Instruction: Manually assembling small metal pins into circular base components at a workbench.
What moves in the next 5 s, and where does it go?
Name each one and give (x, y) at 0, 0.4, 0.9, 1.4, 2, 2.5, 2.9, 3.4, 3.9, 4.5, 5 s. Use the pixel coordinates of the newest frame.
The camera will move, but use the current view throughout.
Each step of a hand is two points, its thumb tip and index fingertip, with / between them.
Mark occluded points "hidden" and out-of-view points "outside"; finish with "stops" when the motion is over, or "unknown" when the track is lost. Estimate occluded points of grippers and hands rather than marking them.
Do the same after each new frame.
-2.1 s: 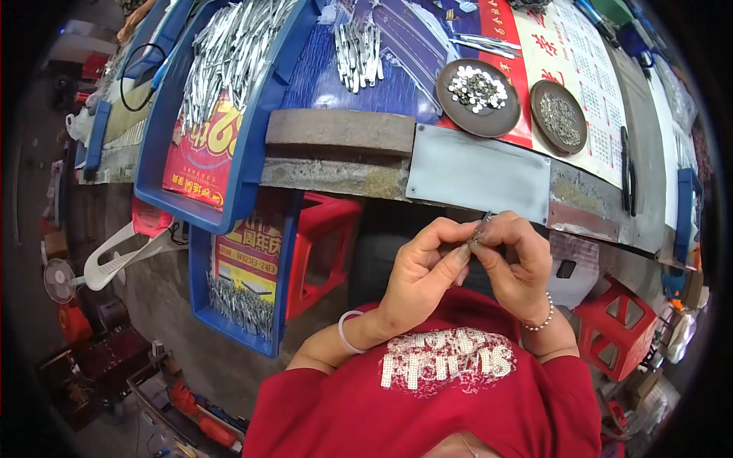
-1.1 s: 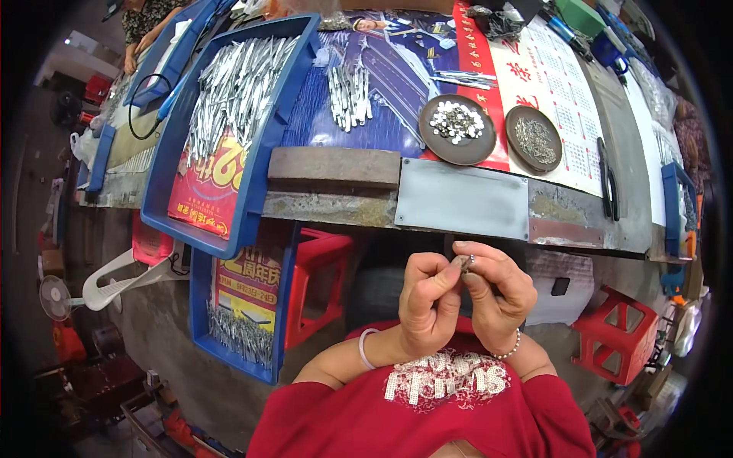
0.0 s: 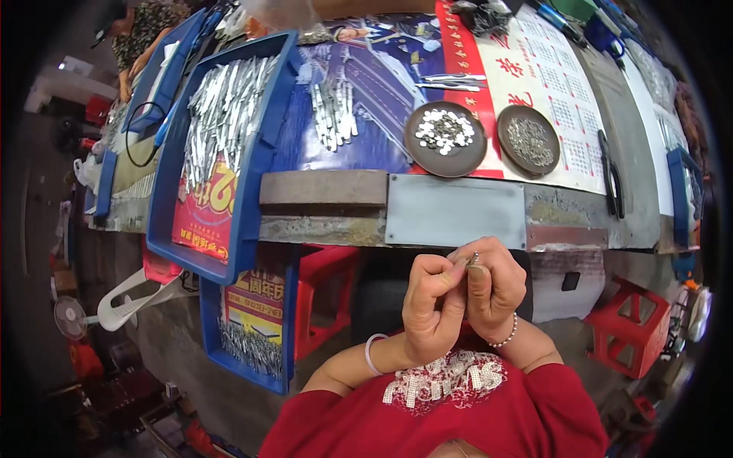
slim silver metal handle: (471, 262) (514, 267) (494, 265) (474, 254) (474, 253) (473, 254) (467, 254) (459, 249) (472, 251) (370, 134) hidden
left hand: (459, 283)/(460, 268) (496, 290)/(503, 275) (479, 283)/(485, 268) (463, 276)/(463, 261) (461, 279)/(459, 255) (454, 281)/(453, 262) (454, 282)/(448, 259) (448, 278)/(445, 259) (454, 262)/(469, 260) (371, 138)/(372, 138) (403, 78)/(399, 70)
right hand: (460, 266)/(466, 266) (503, 268)/(509, 272) (535, 240)/(547, 213) (470, 271)/(489, 235) (462, 250)/(471, 262) (450, 263)/(469, 261) (452, 261)/(466, 258) (445, 257)/(459, 252) (497, 222)/(484, 250) (511, 211)/(504, 203) (494, 224)/(499, 223)

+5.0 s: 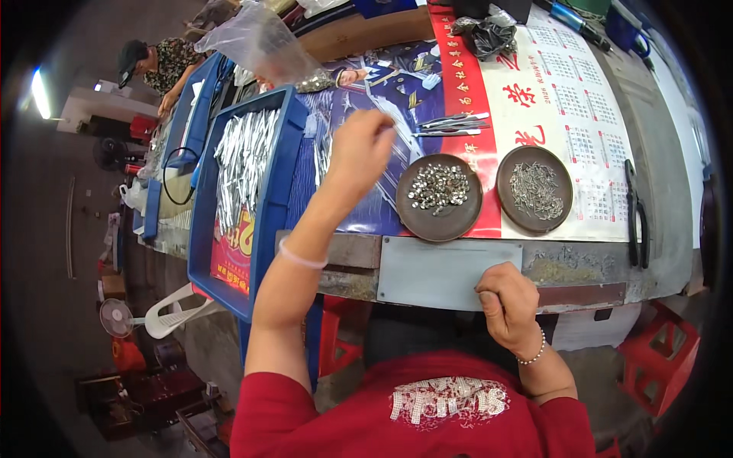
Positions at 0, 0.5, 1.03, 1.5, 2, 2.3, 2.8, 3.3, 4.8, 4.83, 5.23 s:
slim silver metal handle: hidden (381, 81) (440, 318) (413, 332) (417, 339) (418, 334) (415, 335) (417, 336) (413, 339) (412, 339) (406, 334)
left hand: (393, 131)/(390, 121) (422, 99)/(410, 101) (448, 346)/(452, 320) (421, 336)/(428, 325) (419, 335)/(428, 325) (419, 320)/(428, 327) (410, 318)/(422, 331) (419, 321)/(421, 329) (406, 339)/(416, 344) (406, 339)/(416, 344) (403, 330)/(420, 329)
right hand: (477, 292)/(484, 290) (471, 293)/(480, 295) (473, 302)/(471, 298) (556, 197)/(557, 184) (564, 172)/(570, 178) (541, 219)/(543, 225) (442, 311)/(436, 305) (433, 313)/(428, 309) (406, 331)/(419, 309) (405, 333)/(417, 313) (407, 332)/(405, 321)

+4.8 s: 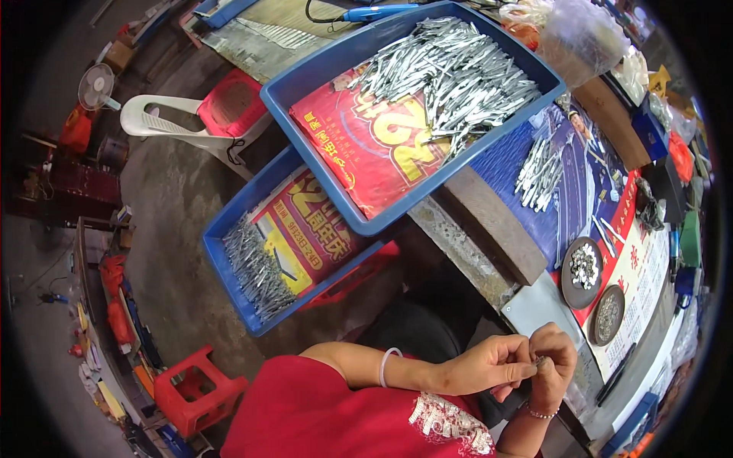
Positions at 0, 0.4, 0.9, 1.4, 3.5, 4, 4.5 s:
slim silver metal handle: (531, 365) (520, 356) (510, 362) (517, 370) (512, 357) (508, 346) (504, 344)
left hand: (532, 363)/(524, 369) (523, 352)/(531, 358) (512, 363)/(517, 362) (515, 367)/(522, 364) (513, 363)/(523, 356) (504, 350)/(515, 344) (502, 346)/(509, 341)
right hand: (544, 360)/(541, 345) (525, 356)/(528, 346) (553, 430)/(556, 417) (524, 440)/(534, 419) (572, 424)/(578, 413) (561, 320)/(564, 312) (546, 321)/(555, 316)

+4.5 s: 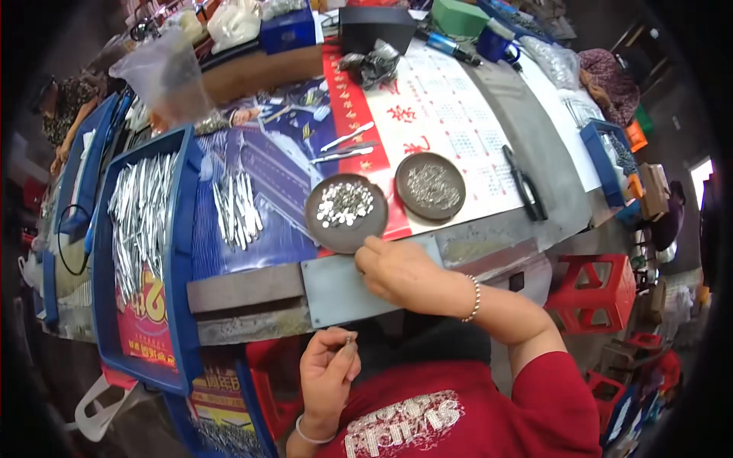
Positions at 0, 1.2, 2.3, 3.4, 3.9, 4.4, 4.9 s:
slim silver metal handle: (347, 343) (358, 341) (371, 331) (365, 328) (376, 327) (381, 323) (372, 324)
left hand: (349, 346)/(349, 337) (360, 343)/(360, 334) (369, 340)/(371, 323) (368, 344)/(359, 331) (381, 343)/(371, 326) (386, 340)/(382, 327) (368, 335)/(365, 314)
right hand: (373, 278)/(373, 266) (378, 309)/(374, 301) (381, 338)/(384, 333) (369, 331)/(371, 324) (376, 331)/(385, 322) (377, 326)/(390, 324) (379, 330)/(379, 322)

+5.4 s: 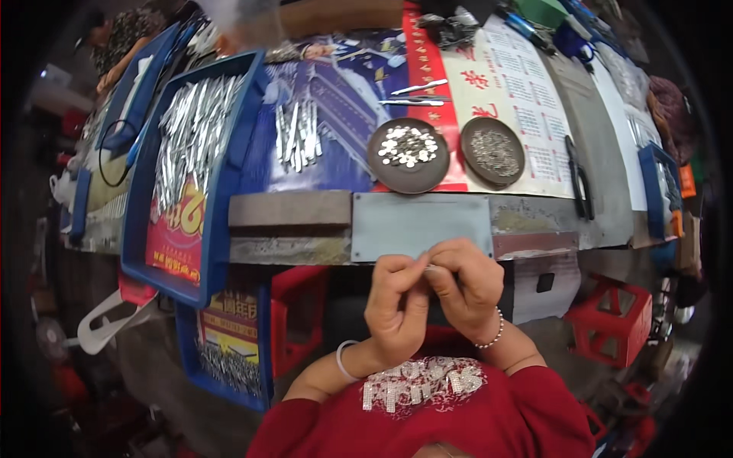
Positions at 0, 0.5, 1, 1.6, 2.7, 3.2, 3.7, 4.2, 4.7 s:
slim silver metal handle: (426, 263) (431, 268) (448, 269) (540, 238) (464, 287) (529, 128) (519, 108) (510, 92) (510, 92)
slim silver metal handle: (419, 87) (419, 87) (419, 87) (419, 87) (419, 87) (419, 87) (419, 87) (408, 80) (403, 253)
left hand: (421, 284)/(423, 259) (435, 283)/(439, 258) (445, 285)/(449, 265) (527, 253)/(541, 238) (449, 296)/(454, 293) (443, 266)/(433, 226) (431, 260)/(430, 232) (416, 257)/(411, 225) (422, 258)/(433, 239)
right hand: (424, 267)/(432, 264) (426, 267)/(438, 268) (447, 249)/(479, 204) (547, 230)/(530, 246) (496, 276)/(468, 278) (534, 108)/(530, 114) (466, 85)/(462, 74) (435, 99)/(423, 79) (498, 200)/(499, 184)

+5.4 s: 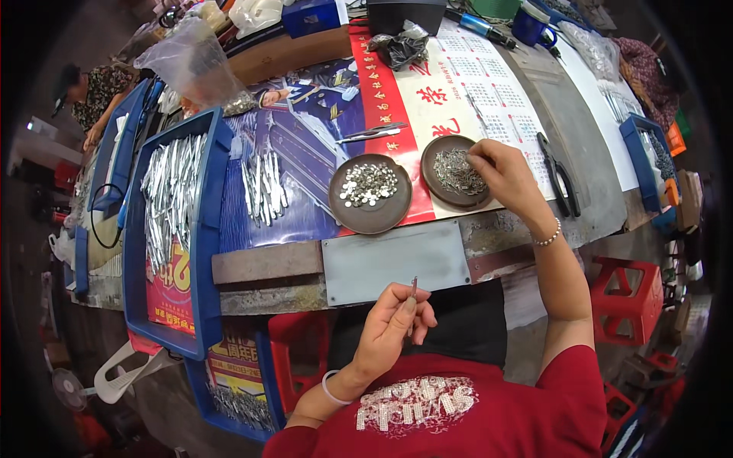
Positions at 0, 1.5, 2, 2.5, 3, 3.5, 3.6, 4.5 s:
slim silver metal handle: (413, 300) (424, 292) hidden hidden hidden hidden hidden (433, 260)
left hand: (410, 301)/(423, 297) (414, 286)/(420, 297) (494, 144)/(509, 159) (423, 60)/(451, 72) (377, 57)/(413, 71) (458, 129)/(484, 150) (464, 155)/(481, 167) (418, 261)/(428, 277)
right hand: (473, 159)/(476, 157) (433, 277)/(435, 275) (445, 165)/(443, 154) (356, 118)/(360, 105) (338, 101)/(345, 85) (437, 100)/(445, 87) (476, 125)/(483, 118) (434, 254)/(441, 252)

